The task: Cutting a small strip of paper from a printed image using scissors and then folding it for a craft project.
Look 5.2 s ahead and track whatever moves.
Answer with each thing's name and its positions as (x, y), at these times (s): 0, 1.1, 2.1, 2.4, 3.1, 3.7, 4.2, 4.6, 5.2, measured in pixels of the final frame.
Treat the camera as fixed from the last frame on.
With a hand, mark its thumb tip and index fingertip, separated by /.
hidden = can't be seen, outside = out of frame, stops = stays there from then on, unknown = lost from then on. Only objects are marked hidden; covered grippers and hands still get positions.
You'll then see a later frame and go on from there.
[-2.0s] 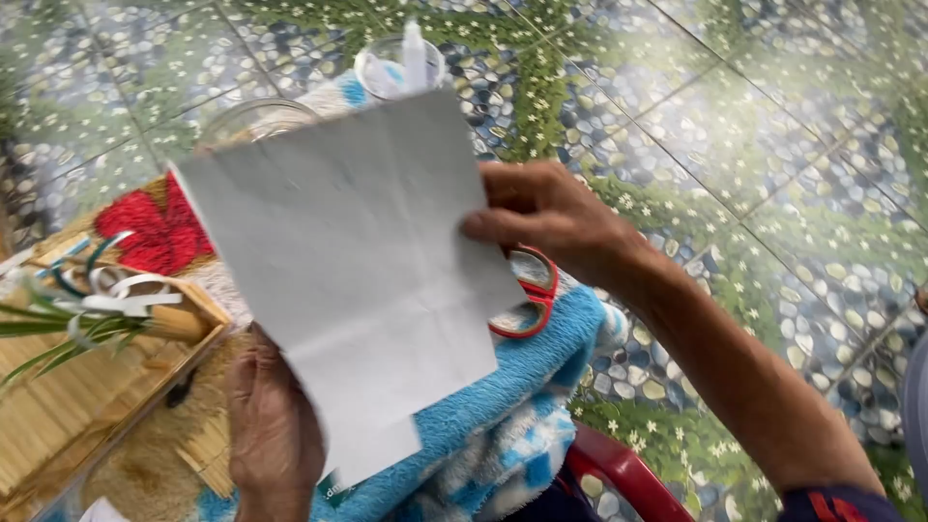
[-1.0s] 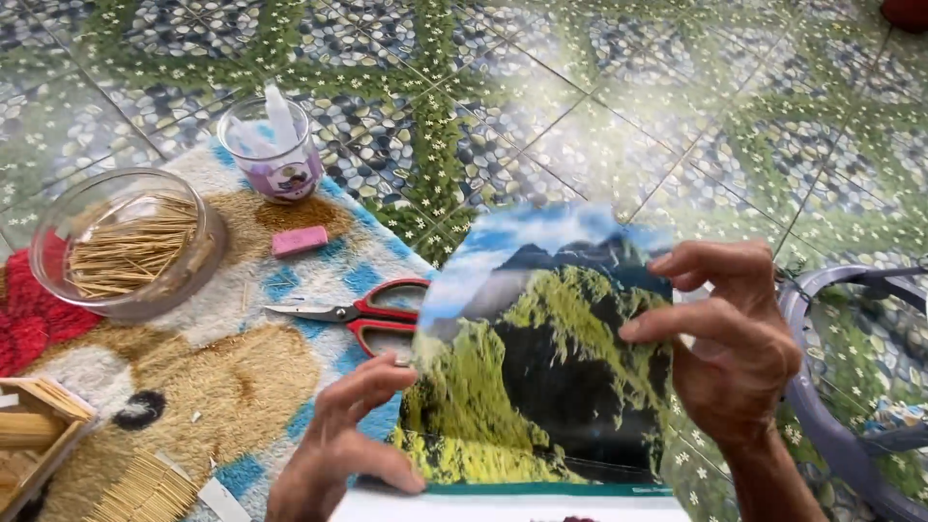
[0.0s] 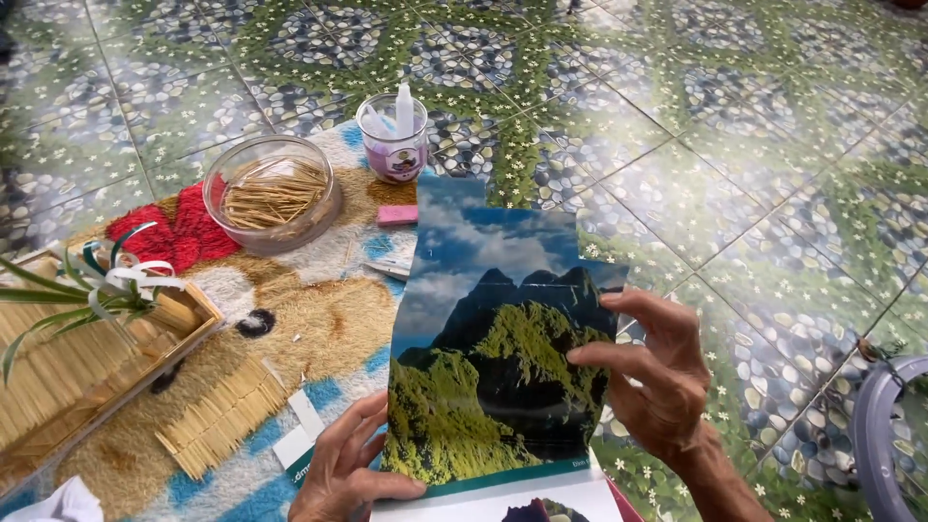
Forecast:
printed mountain picture sheet: (497, 362) (466, 357) (329, 472) (343, 484) (240, 484) (343, 494) (343, 504) (337, 514) (330, 514)
red-handled scissors: (392, 270) (392, 270) (392, 270) (392, 270) (431, 284) (465, 337) (402, 391) (405, 393) (379, 389)
left hand: (400, 493)/(410, 448) (297, 493)/(333, 451) (252, 469)/(225, 431) (280, 477)/(253, 417) (152, 494)/(111, 458) (241, 472)/(245, 433) (252, 483)/(253, 431) (259, 476)/(271, 459) (265, 463)/(286, 427)
right hand: (609, 343)/(581, 350) (567, 356)/(556, 369) (449, 387)/(430, 394) (413, 378)/(401, 357) (459, 299)/(468, 279) (477, 371)/(466, 336) (422, 447)/(406, 397) (422, 434)/(412, 410) (387, 435)/(388, 407)

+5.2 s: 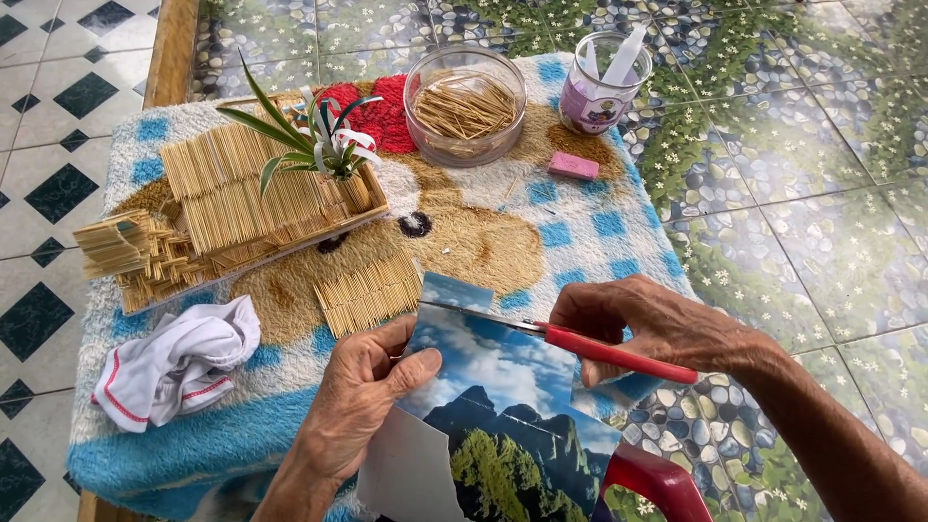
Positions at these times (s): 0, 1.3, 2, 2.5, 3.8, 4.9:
printed mountain picture sheet: (486, 428) (513, 388) (513, 389) (418, 365) (397, 343) (393, 333)
red-handled scissors: (551, 334) (578, 331) (568, 320) (558, 252) stops
left hand: (444, 357)/(459, 332) (483, 318)/(475, 320) (483, 318)/(474, 297) (344, 338)/(342, 340) (327, 349)/(315, 326) (321, 335)/(311, 311)
right hand: (574, 382)/(563, 355) (581, 339)/(580, 333) (576, 325)/(588, 320) (511, 315)/(506, 258) (449, 337)/(442, 313) (450, 333)/(446, 310)

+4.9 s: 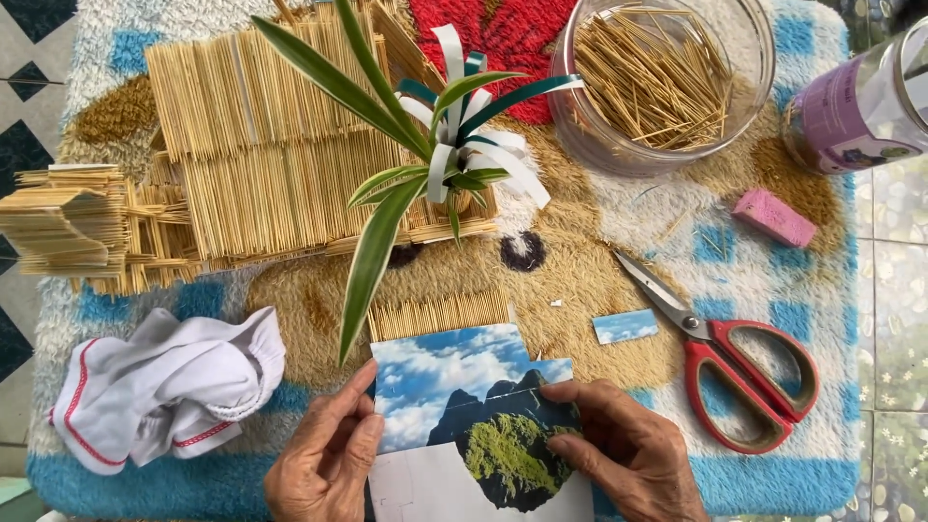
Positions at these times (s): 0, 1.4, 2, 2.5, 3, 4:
printed mountain picture sheet: (476, 431) (505, 489) (516, 521) outside stops
red-handled scissors: (703, 332) (710, 328) (768, 475) (713, 510) (689, 505) (686, 502)
left hand: (377, 413)/(366, 367) (479, 469)/(434, 467) (464, 479)/(416, 503) (465, 495)/(386, 521) (462, 492)/(393, 510) (469, 495)/(390, 517)
right hand: (551, 442)/(548, 399) (734, 452)/(760, 418) outside/(809, 510) outside outside outside

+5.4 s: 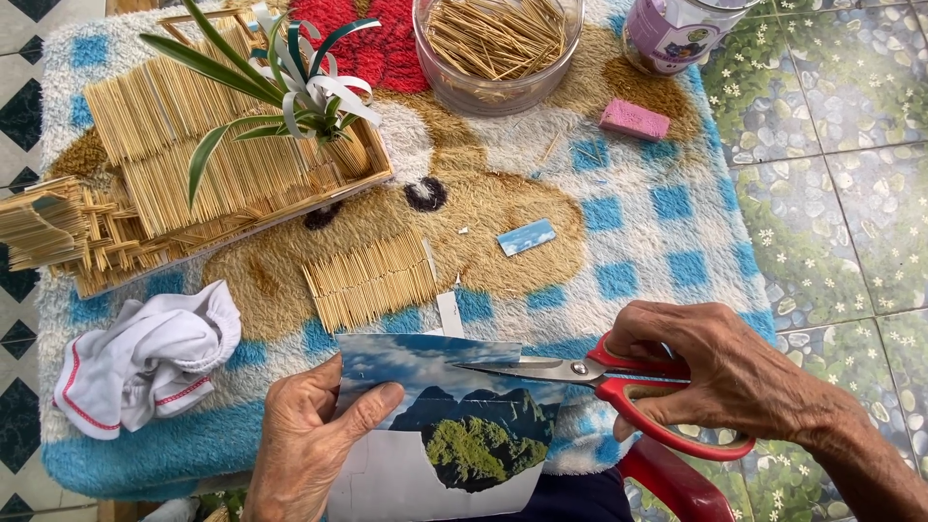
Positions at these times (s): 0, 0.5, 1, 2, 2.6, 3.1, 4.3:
printed mountain picture sheet: (442, 432) (442, 437) (448, 445) (455, 443) (461, 445) (460, 444) (454, 428)
red-handled scissors: (596, 373) (595, 375) (582, 379) (562, 375) (543, 375) (541, 372) (571, 354)
left hand: (397, 387)/(337, 419) (396, 391)/(376, 410) (402, 402)/(406, 379) (408, 396)/(367, 422) (416, 402)/(403, 374) (415, 399)/(414, 385) (407, 352)/(412, 338)
right hand: (606, 413)/(645, 370) (603, 401)/(618, 377) (597, 428)/(603, 384) (574, 425)/(601, 382) (558, 446)/(562, 386) (555, 438)/(578, 378) (593, 419)/(596, 378)

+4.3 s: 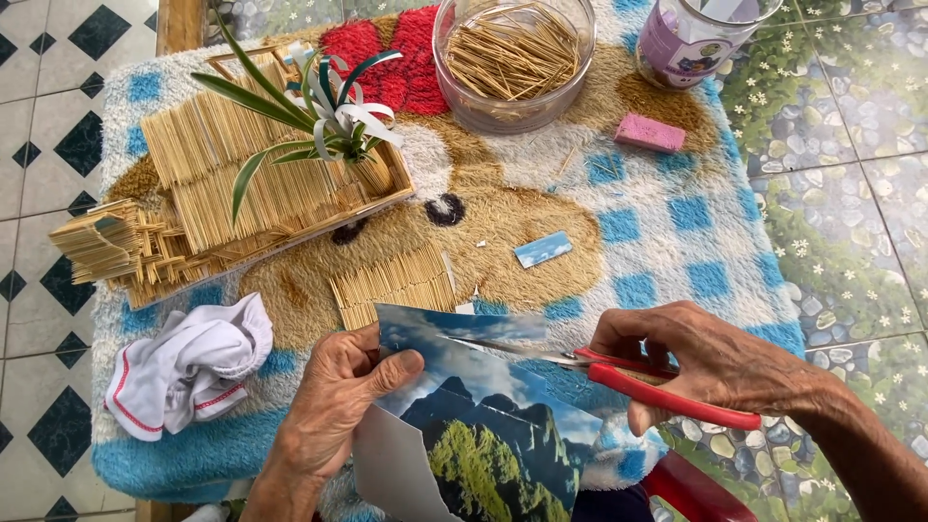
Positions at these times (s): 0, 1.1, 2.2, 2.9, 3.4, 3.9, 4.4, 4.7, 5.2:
printed mountain picture sheet: (471, 435) (495, 441) (566, 416) (566, 333) (329, 314) (363, 351) (437, 433) (411, 436) (404, 439)
red-handled scissors: (586, 362) (558, 355) (621, 329) (703, 232) (698, 250) (735, 279) stops
long blue paper strip: hidden hidden hidden hidden (599, 254) (576, 251) (570, 261) (577, 268) (674, 305)
left hand: (426, 360)/(431, 347) (458, 369)/(468, 351) (542, 333)/(550, 320) (516, 239)/(514, 241) (201, 282)/(221, 255) unknown
right hand: (608, 427)/(612, 388) (567, 392)/(604, 368) (629, 355)/(642, 352) (700, 276)/(714, 248) (698, 274)/(717, 249) (601, 271)/(618, 251) (602, 281)/(604, 252) (601, 291)/(616, 273) (723, 333)/(722, 321)

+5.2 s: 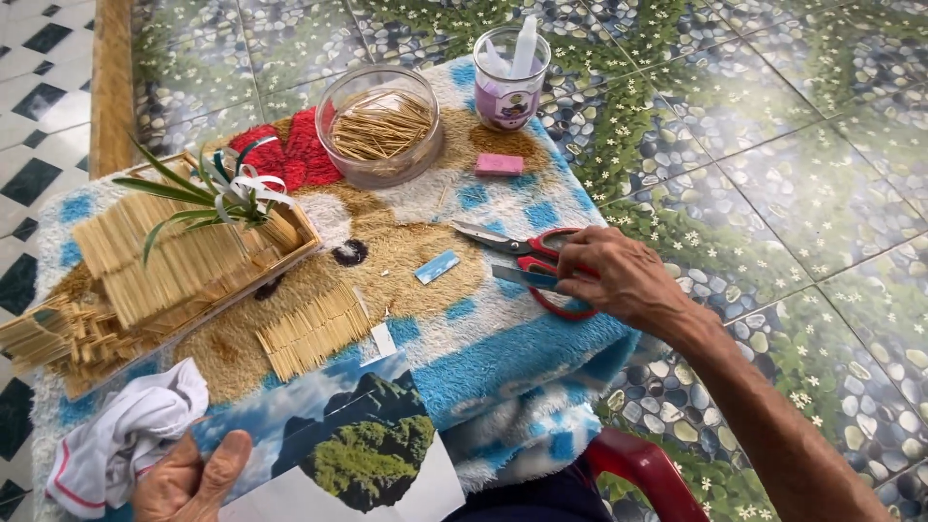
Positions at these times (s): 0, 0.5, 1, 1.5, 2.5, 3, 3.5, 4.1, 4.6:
printed mountain picture sheet: (334, 452) (382, 428) (410, 254) (463, 285) (450, 276) stops
red-handled scissors: (534, 251) (533, 249) (595, 238) (556, 239) (506, 244) stops
long blue paper strip: (525, 277) (521, 289) (648, 215) (595, 228) (366, 406) (307, 379) (282, 341) (274, 338) (286, 327)
left hand: (242, 431)/(227, 445) (302, 390)/(318, 375) (360, 264)/(371, 251) (508, 392)/(512, 327) (332, 432)/(332, 431) (273, 395)/(274, 390) (230, 397)/(209, 362) (317, 383)/(270, 341) (315, 377)/(275, 336)
right hand: (563, 288)/(564, 281) (563, 299)/(561, 288) (648, 268)/(640, 258) (604, 282)/(598, 271) (395, 402)/(395, 395) (350, 357)/(352, 353) (325, 319)/(320, 314) (322, 314)/(311, 311) (349, 304)/(331, 277)

